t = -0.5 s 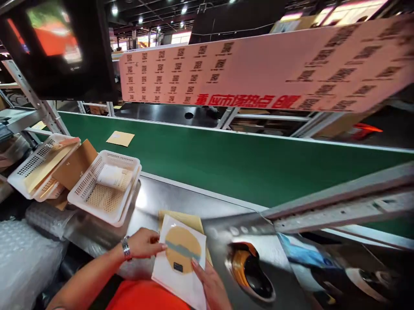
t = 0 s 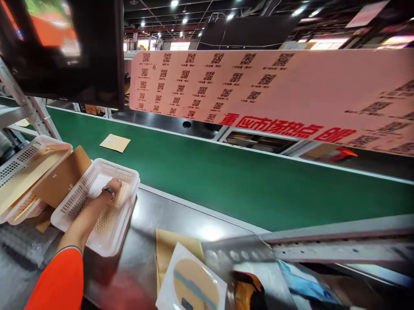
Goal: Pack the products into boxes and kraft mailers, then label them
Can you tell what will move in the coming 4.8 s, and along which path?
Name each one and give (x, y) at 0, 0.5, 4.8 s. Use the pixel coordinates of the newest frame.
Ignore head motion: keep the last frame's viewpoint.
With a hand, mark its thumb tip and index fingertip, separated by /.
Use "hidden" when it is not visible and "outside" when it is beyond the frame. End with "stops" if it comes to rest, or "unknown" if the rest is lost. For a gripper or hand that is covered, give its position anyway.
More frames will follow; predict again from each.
left hand: (126, 180)/(123, 178) (120, 189)/(118, 190) unknown

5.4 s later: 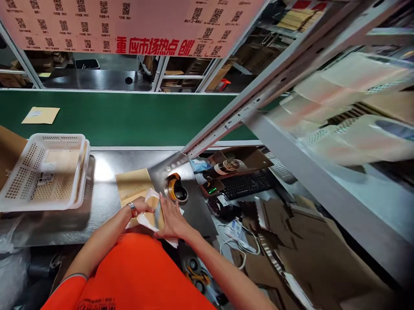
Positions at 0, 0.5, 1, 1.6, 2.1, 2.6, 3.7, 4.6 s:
bagged round tan pad: (157, 215) (168, 210) (172, 223) (168, 224) (157, 218) (159, 208) (152, 202) (147, 204)
left hand: (157, 212)/(153, 209) (152, 203)/(149, 206) (147, 218)/(142, 218) (143, 218)/(143, 219) (148, 206)/(143, 212) (140, 203)/(143, 204) (131, 198)/(132, 201) (138, 193)/(138, 200)
right hand: (155, 234)/(160, 194) (173, 222)/(171, 207) (173, 234)/(174, 220) (169, 234)/(170, 220) (160, 229)/(160, 215) (160, 220)/(163, 205) (154, 213)/(155, 199) (151, 213)/(151, 202)

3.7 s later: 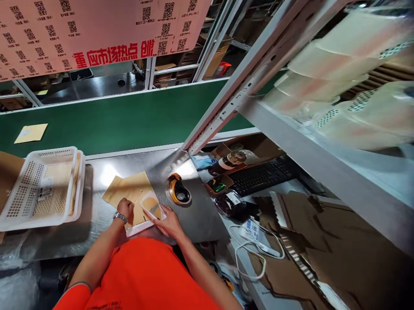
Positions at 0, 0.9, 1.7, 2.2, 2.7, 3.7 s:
small kraft envelope: (136, 213) (137, 216) (138, 204) (146, 198) (143, 217) (134, 220)
left hand: (131, 205)/(133, 208) (137, 199)/(137, 207) (143, 210)/(145, 213) unknown
right hand: (154, 219)/(155, 204) (151, 220)/(151, 207) (151, 218)/(153, 208) (145, 219)/(157, 200) (154, 233)/(150, 229) (147, 217)/(147, 219)

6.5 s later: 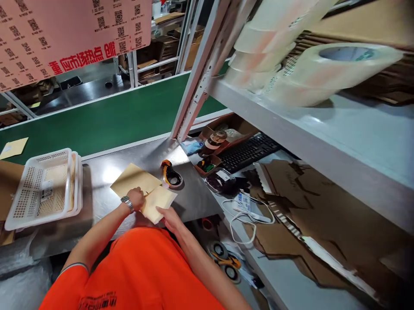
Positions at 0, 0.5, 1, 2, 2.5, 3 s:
white adhesive backing strip: hidden (160, 204) (152, 210) hidden hidden hidden
left hand: (148, 202)/(144, 203) (144, 203)/(146, 200) (141, 209)/(144, 196) (132, 214)/(142, 197) (131, 217)/(140, 196) (135, 218)/(143, 195)
right hand: (155, 206)/(155, 202) (147, 192)/(146, 195) (153, 199)/(153, 198) unknown

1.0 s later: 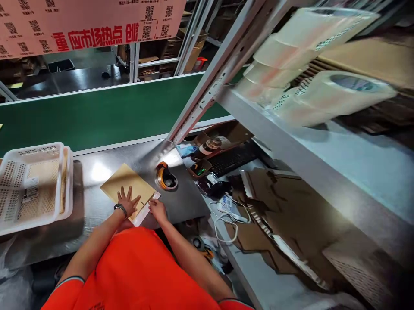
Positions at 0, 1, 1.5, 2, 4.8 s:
left hand: (136, 209)/(139, 195) (126, 214)/(137, 196) (125, 216)/(134, 194) (130, 219)/(138, 195) unknown

